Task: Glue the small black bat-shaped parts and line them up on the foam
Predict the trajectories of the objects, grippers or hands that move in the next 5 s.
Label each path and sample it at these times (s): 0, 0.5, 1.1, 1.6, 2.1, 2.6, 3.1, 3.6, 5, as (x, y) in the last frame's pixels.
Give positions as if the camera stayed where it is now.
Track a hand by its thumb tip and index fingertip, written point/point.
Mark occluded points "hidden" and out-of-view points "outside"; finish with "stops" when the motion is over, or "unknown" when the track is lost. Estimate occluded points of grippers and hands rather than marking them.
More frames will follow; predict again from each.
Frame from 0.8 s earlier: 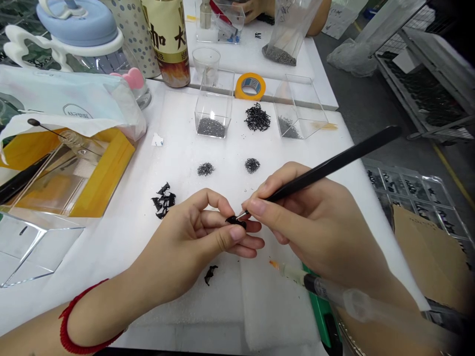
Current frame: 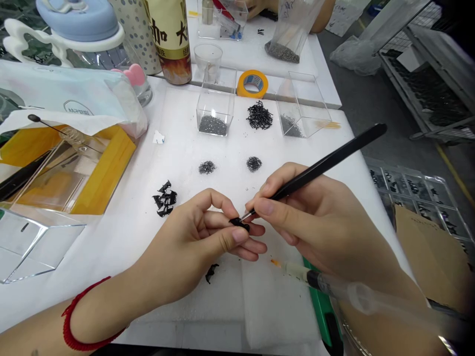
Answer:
black tweezers: (314, 171) (314, 171) (357, 150) (256, 127) (251, 133) (248, 135) (247, 135) (286, 114) (286, 173)
small black bat-shaped part: (239, 223) (241, 227) (245, 239) (256, 252) (253, 248) (249, 242) (249, 241) (223, 198) (235, 212)
left hand: (251, 227)/(236, 219) (252, 231)/(237, 224) (261, 242)/(244, 233) (266, 261)/(253, 248) (280, 260)/(251, 247) (279, 258)/(247, 240) (276, 259)/(245, 238) (237, 194)/(223, 194) (247, 211)/(237, 208)
right hand: (254, 199)/(267, 199) (253, 204)/(267, 203) (294, 167)/(305, 159) (219, 151)/(229, 147) (217, 156)/(224, 156) (217, 155)/(225, 157) (217, 157)/(223, 156) (237, 142)/(248, 147) (243, 198)/(252, 198)

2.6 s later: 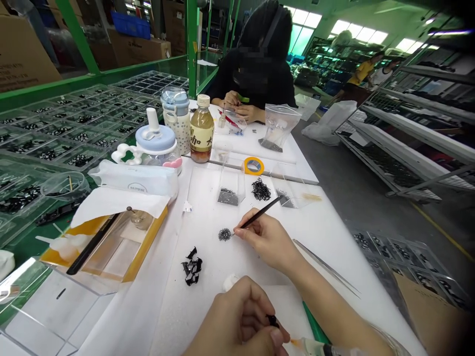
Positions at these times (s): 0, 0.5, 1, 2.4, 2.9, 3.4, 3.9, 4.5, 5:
black tweezers: (258, 215) (257, 215) (286, 217) (292, 254) (290, 252) (289, 253) (289, 253) (296, 251) (312, 244)
small black bat-shaped part: (272, 320) (272, 318) (248, 274) (256, 286) (255, 286) (255, 287) (254, 288) (256, 289) (194, 272)
left hand: (300, 338)/(268, 318) (298, 339)/(267, 315) (260, 273)/(247, 269) (267, 287)/(257, 282) (262, 286)/(255, 282) (263, 285)/(256, 283) (262, 288)/(254, 284) (262, 285)/(256, 281) (201, 261)/(205, 248)
right hand: (236, 228)/(241, 229) (236, 230)/(239, 229) (257, 233)/(263, 232) (263, 274)/(269, 274) (264, 269)/(272, 271) (264, 271)/(271, 271) (264, 270)/(271, 273) (266, 268)/(271, 266) (278, 253)/(280, 249)

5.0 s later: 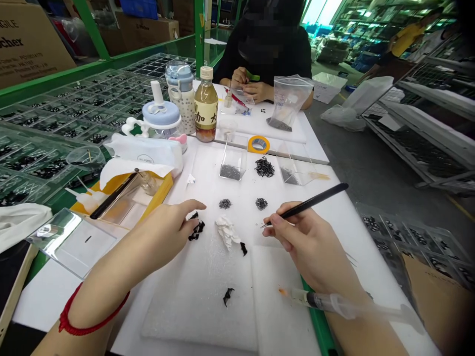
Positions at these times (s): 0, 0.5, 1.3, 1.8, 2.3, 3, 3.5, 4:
black tweezers: (304, 205) (300, 210) (298, 205) (295, 205) (297, 203) (336, 248) (331, 250) (330, 252)
small black bat-shaped part: (228, 296) (238, 300) (258, 310) (260, 306) (254, 280) (244, 239) stops
left hand: (200, 218)/(205, 211) (221, 296)/(230, 306) (276, 336)/(267, 314) (261, 316)/(269, 318) (269, 297)/(261, 286) (253, 244)/(255, 230) (254, 243)/(257, 231) (252, 240)/(256, 232)
right hand: (271, 213)/(274, 212) (264, 218)/(269, 222) (268, 214)/(271, 215) (268, 216)/(269, 216) (266, 213)/(271, 214) (272, 244)/(279, 246) (267, 244)/(269, 248) (265, 243)/(265, 245)

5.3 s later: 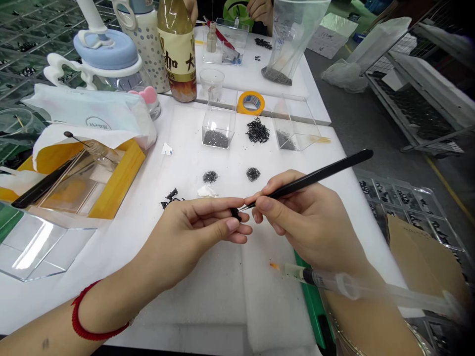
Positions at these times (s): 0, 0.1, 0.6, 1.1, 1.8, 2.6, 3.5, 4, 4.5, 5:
left hand: (243, 219)/(251, 201) (243, 219)/(251, 201) (244, 217)/(252, 199) (243, 219)/(250, 201) (245, 219)/(251, 201) (247, 217)/(247, 206) (246, 220)/(244, 210) stops

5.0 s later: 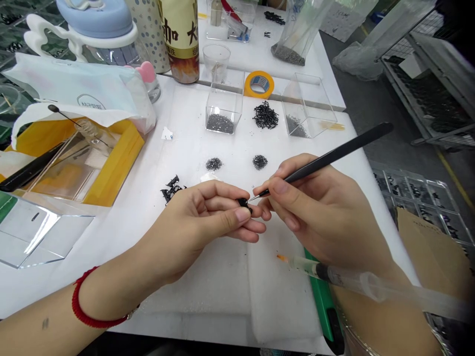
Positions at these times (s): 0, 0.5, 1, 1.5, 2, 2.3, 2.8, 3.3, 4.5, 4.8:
black tweezers: (320, 163) (320, 163) (292, 131) (267, 136) (267, 135) (266, 133) (266, 132) (265, 132) (311, 158) (310, 157)
small black bat-shaped part: (244, 205) (245, 207) (257, 230) (259, 231) (259, 231) (258, 232) (260, 235) (260, 235) (239, 200) (238, 201)
left hand: (255, 207)/(253, 199) (260, 211)/(253, 203) (270, 242)/(265, 230) (265, 240)/(265, 230) (260, 241)/(265, 231) (260, 244)/(266, 231) (263, 244)/(268, 235) (261, 245)/(268, 235) (245, 201)/(247, 197) (245, 202)/(246, 196)
right hand: (269, 179)/(274, 181) (268, 184)/(273, 181) (230, 157)/(238, 157) (224, 155)/(233, 157) (227, 153)/(232, 154) (227, 155)/(234, 155) (227, 154)/(234, 154) (228, 154)/(235, 153) (255, 187)/(264, 185) (255, 189)/(262, 189)

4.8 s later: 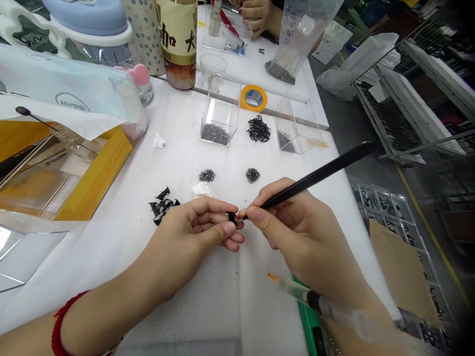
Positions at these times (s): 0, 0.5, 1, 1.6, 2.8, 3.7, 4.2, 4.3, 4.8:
black tweezers: (304, 181) (308, 182) (304, 182) (302, 180) (321, 177) (297, 176) stops
small black bat-shaped part: (232, 218) (232, 217) (231, 218) (232, 219) (157, 205) hidden hidden hidden hidden
small black bat-shaped part: hidden hidden hidden hidden (230, 233) (231, 232) (234, 230) (235, 234) (241, 244)
left hand: (238, 219)/(240, 212) (238, 219)/(239, 214) (238, 219)/(239, 214) (238, 222)/(238, 215) (164, 209)/(174, 191) (225, 235)/(227, 226) (225, 236)/(239, 225) (227, 239)/(242, 229) (240, 254)/(244, 242)
right hand: (249, 208)/(256, 209) (250, 205)/(259, 207) (251, 204)/(258, 208) (250, 205)/(257, 209) (272, 183)/(274, 186) (258, 192)/(259, 192) stops

